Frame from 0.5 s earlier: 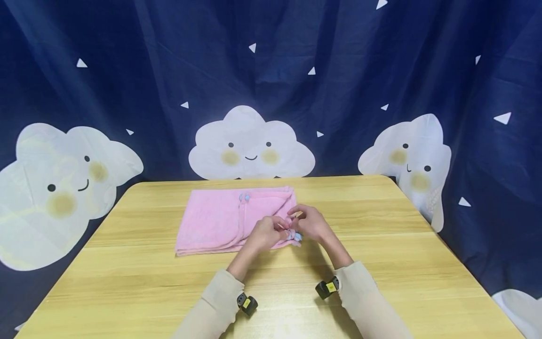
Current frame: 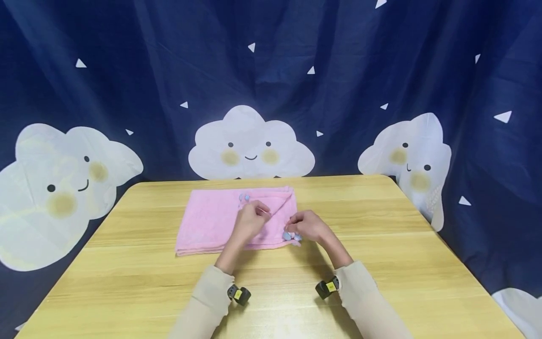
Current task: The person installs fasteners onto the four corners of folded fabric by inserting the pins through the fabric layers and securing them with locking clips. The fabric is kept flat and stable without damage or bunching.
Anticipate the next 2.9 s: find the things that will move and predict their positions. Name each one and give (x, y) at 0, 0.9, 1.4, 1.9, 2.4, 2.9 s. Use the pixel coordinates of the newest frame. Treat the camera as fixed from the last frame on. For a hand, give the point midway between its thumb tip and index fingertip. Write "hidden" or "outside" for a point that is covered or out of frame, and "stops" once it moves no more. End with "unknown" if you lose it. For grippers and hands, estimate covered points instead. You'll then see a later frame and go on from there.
light blue fastener clip: (244, 198) (255, 204) (273, 225) (282, 232) (288, 235) (290, 237)
left hand: (268, 216) (248, 209) (270, 228) (278, 226) (285, 225) (287, 227)
right hand: (285, 229) (286, 228) (288, 228) (288, 225) (292, 229) (294, 223)

